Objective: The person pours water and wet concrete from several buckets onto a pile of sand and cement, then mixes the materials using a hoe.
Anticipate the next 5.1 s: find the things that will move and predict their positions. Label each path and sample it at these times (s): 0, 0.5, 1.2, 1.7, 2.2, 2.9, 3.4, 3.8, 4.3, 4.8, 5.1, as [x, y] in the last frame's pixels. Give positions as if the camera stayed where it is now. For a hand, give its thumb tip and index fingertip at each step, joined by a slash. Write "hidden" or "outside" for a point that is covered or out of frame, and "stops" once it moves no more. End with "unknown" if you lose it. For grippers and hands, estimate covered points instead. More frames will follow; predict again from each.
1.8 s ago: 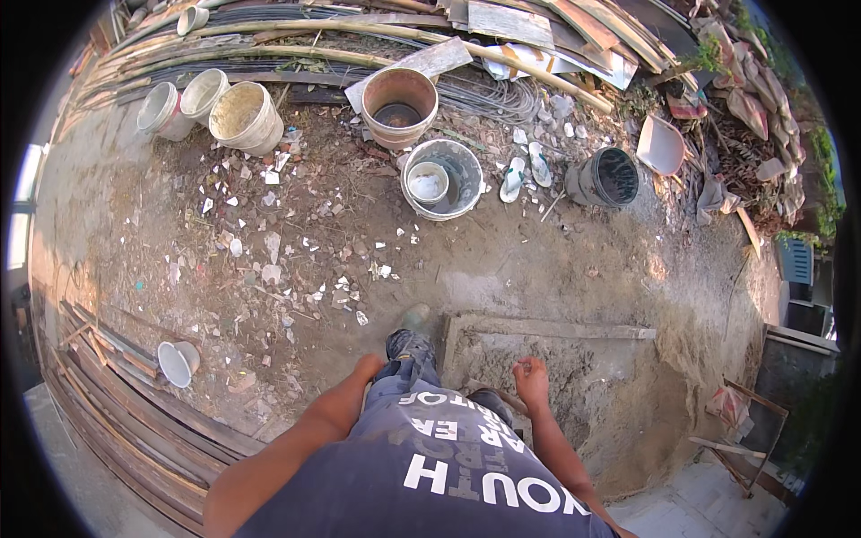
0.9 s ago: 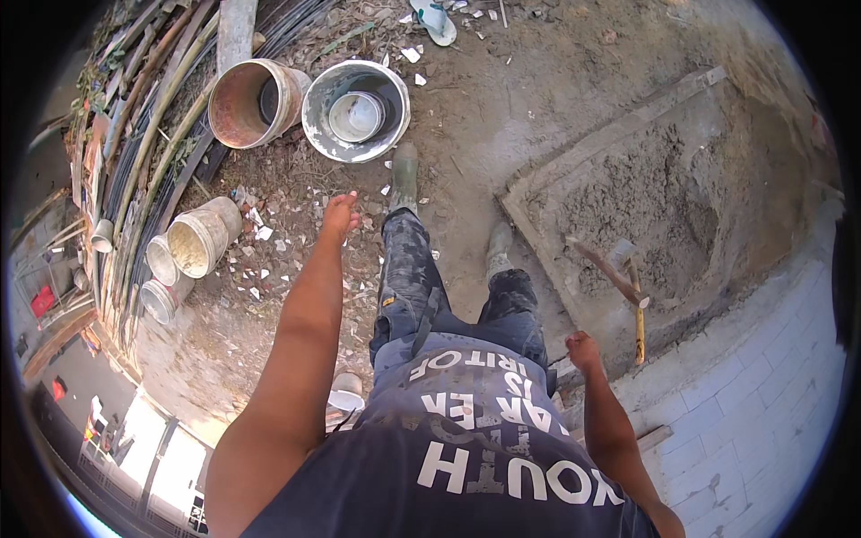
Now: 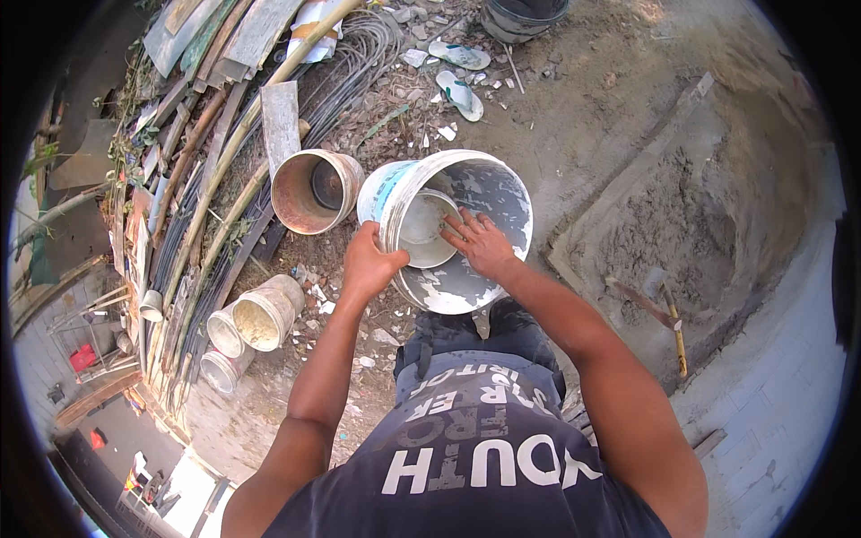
large white and blue paint bucket: [444, 229] [539, 290] [625, 326] [654, 330] [623, 243] [458, 311] [569, 277] [779, 300] [818, 323] [820, 334] [830, 294]
small blue, red and white paint pail: [425, 229] [652, 415] [688, 395] [726, 448] [759, 450] [798, 342] [749, 358] [731, 340] [732, 312] [723, 273] [706, 282]
left hand: [401, 255]/[386, 236] [521, 297]/[514, 266] [620, 345]/[632, 319] [678, 326]/[684, 313] [627, 243]/[607, 226] [429, 312]/[403, 297] [570, 296]/[539, 274] [794, 369]/[799, 334] [794, 387]/[816, 368] [776, 392]/[798, 381] [782, 357]/[803, 348]
right hand: [464, 247]/[448, 233] [524, 246]/[525, 225] [612, 264]/[617, 247] [654, 321]/[660, 316] [752, 375]/[753, 365] [779, 337]/[782, 321] [721, 343]/[728, 339] [711, 343]/[707, 338] [731, 324]/[730, 314] [724, 313]/[729, 302] [716, 319]/[727, 308]

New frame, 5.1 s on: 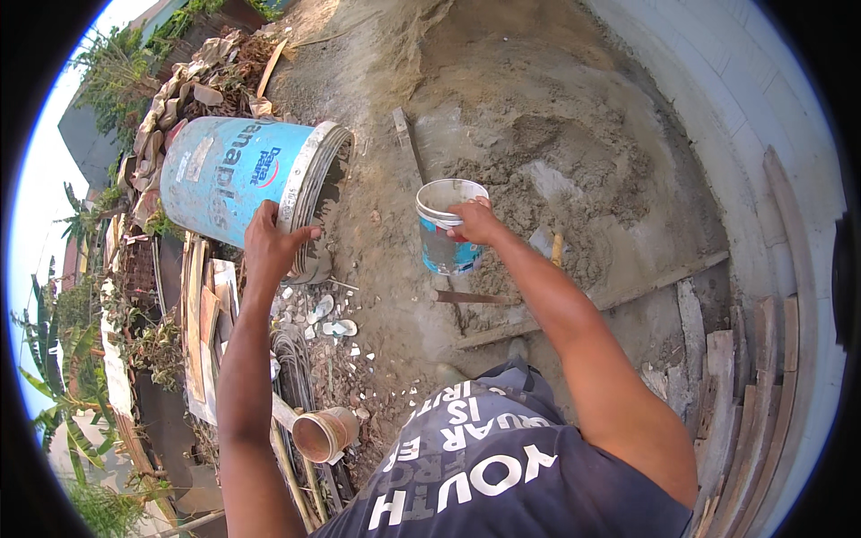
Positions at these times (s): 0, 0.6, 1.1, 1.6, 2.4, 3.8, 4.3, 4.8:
large white and blue paint bucket: [256, 188] [379, 472] [395, 492] [358, 425] [366, 405] [366, 405] [366, 405] hidden
small blue, red and white paint pail: [452, 226] [507, 126] [412, 115] [343, 386] [360, 405] hidden hidden hidden
hoe with pale wooden handle: [557, 247] [557, 247] [557, 247] [557, 247] [557, 247] [557, 247] [563, 261] [595, 224]
left hand: [314, 231]/[279, 219] [353, 477]/[350, 484] [356, 508]/[367, 510] [358, 449]/[362, 447] [365, 426]/[370, 428] [508, 330]/[507, 326] [561, 273]/[562, 282] [585, 255]/[580, 255]
right hand: [452, 235]/[448, 215] [548, 112]/[537, 110] [421, 116]/[416, 111] [316, 428]/[312, 424] [528, 421]/[537, 415] [533, 348]/[544, 327] [633, 355]/[640, 356] [632, 284]/[632, 293]

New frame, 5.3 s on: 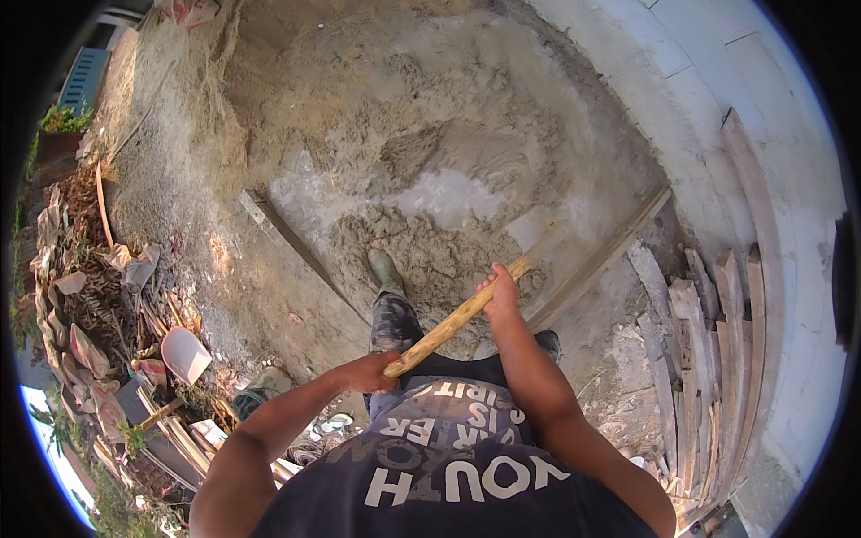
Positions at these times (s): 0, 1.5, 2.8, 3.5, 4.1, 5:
hoe with pale wooden handle: [482, 299] [509, 255] [511, 235] [415, 211] [391, 220] [461, 259]
left hand: [402, 382]/[404, 366] [507, 363]/[499, 366] [512, 336]/[505, 336] [428, 313]/[423, 316] [447, 311]/[448, 315] [468, 372]/[461, 372]
right hand: [495, 259]/[495, 268] [497, 260]/[502, 263] [502, 243]/[507, 243] [406, 224]/[411, 225] [389, 233]/[400, 231] [447, 266]/[454, 266]

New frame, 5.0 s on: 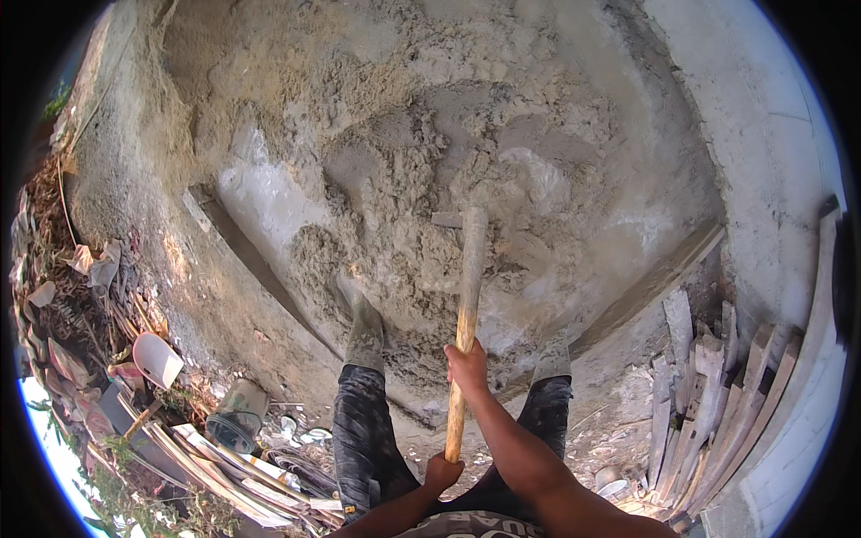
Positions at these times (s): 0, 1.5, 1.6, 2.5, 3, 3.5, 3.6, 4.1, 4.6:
hoe with pale wooden handle: [467, 323] [512, 326] [534, 330] [625, 294] [624, 260] [484, 351] [495, 366] [645, 288] [470, 360]
left hand: [463, 457]/[454, 451] [469, 459]/[459, 452] [479, 452]/[469, 445] [548, 413]/[534, 410] [605, 339]/[599, 337] [432, 499]/[416, 493] [429, 511]/[415, 503] [635, 357]/[627, 354] [402, 472]/[394, 464]
right hand: [447, 341]/[456, 339] [504, 336]/[508, 334] [530, 335]/[535, 331] [618, 298]/[621, 300] [613, 257]/[615, 261] [447, 373]/[460, 379] [459, 388]/[468, 395] [632, 269]/[633, 274] [446, 356]/[458, 359]

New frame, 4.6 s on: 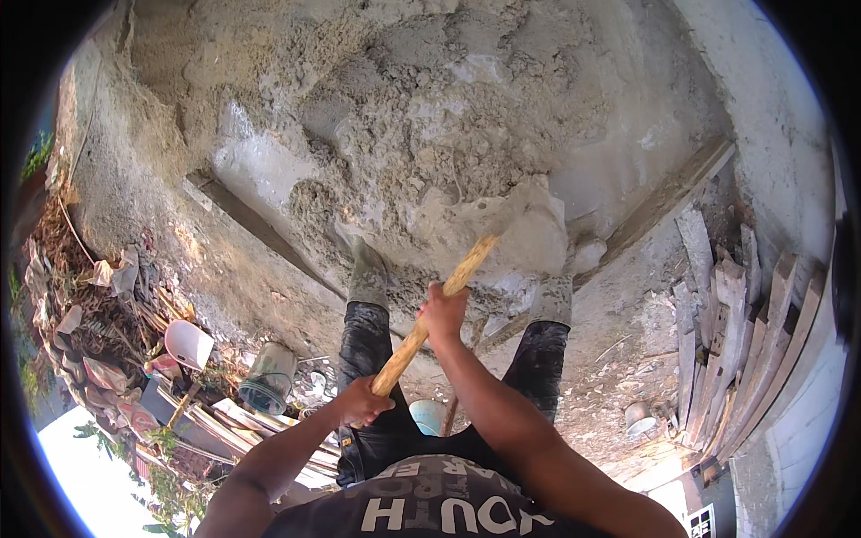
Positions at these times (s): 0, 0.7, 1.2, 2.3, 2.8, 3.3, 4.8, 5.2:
hoe with pale wooden handle: [455, 285] [446, 109] [364, 108] [328, 194] [244, 169] [272, 133] [273, 220] [362, 234]
left hand: [394, 405]/[388, 398] [453, 262]/[444, 253] [397, 290]/[390, 282] [393, 318]/[392, 316] [306, 291]/[300, 291] [325, 210]/[316, 210] [321, 299]/[319, 298] [468, 338]/[459, 337]
right hand: [431, 284]/[446, 287] [432, 118]/[445, 118] [334, 131]/[353, 119] [336, 205]/[349, 189] [237, 186]/[248, 180] [277, 140]/[284, 135] [283, 226]/[293, 210] [378, 253]/[386, 230]

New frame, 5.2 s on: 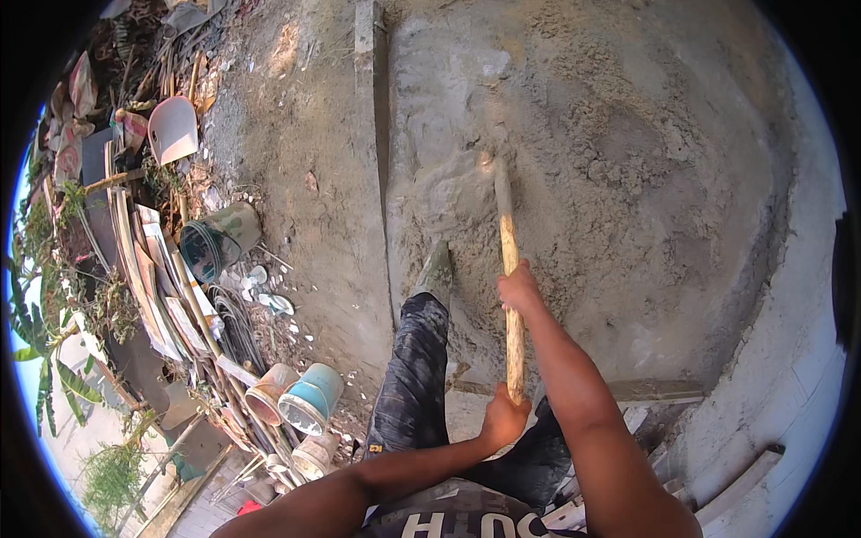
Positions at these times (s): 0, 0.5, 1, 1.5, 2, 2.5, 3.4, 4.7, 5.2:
hoe with pale wooden handle: [510, 256] [523, 200] [536, 246] [583, 347] [634, 239] [694, 287] [725, 293] [704, 314] [550, 383]
left hand: [526, 407]/[513, 398] [539, 354]/[528, 338] [506, 369]/[495, 362] [456, 451]/[450, 434] [556, 344]/[546, 339] [589, 373]/[581, 360] [636, 350]/[630, 340] [645, 365]/[643, 354] [427, 448]/[422, 426]
right hand: [505, 281]/[521, 269] [513, 215]/[529, 209] [520, 253]/[530, 253] [565, 352]/[568, 361] [616, 236]/[623, 240] [686, 286]/[689, 289] [721, 284]/[718, 286] [697, 308]/[698, 313] [544, 387]/[542, 392]

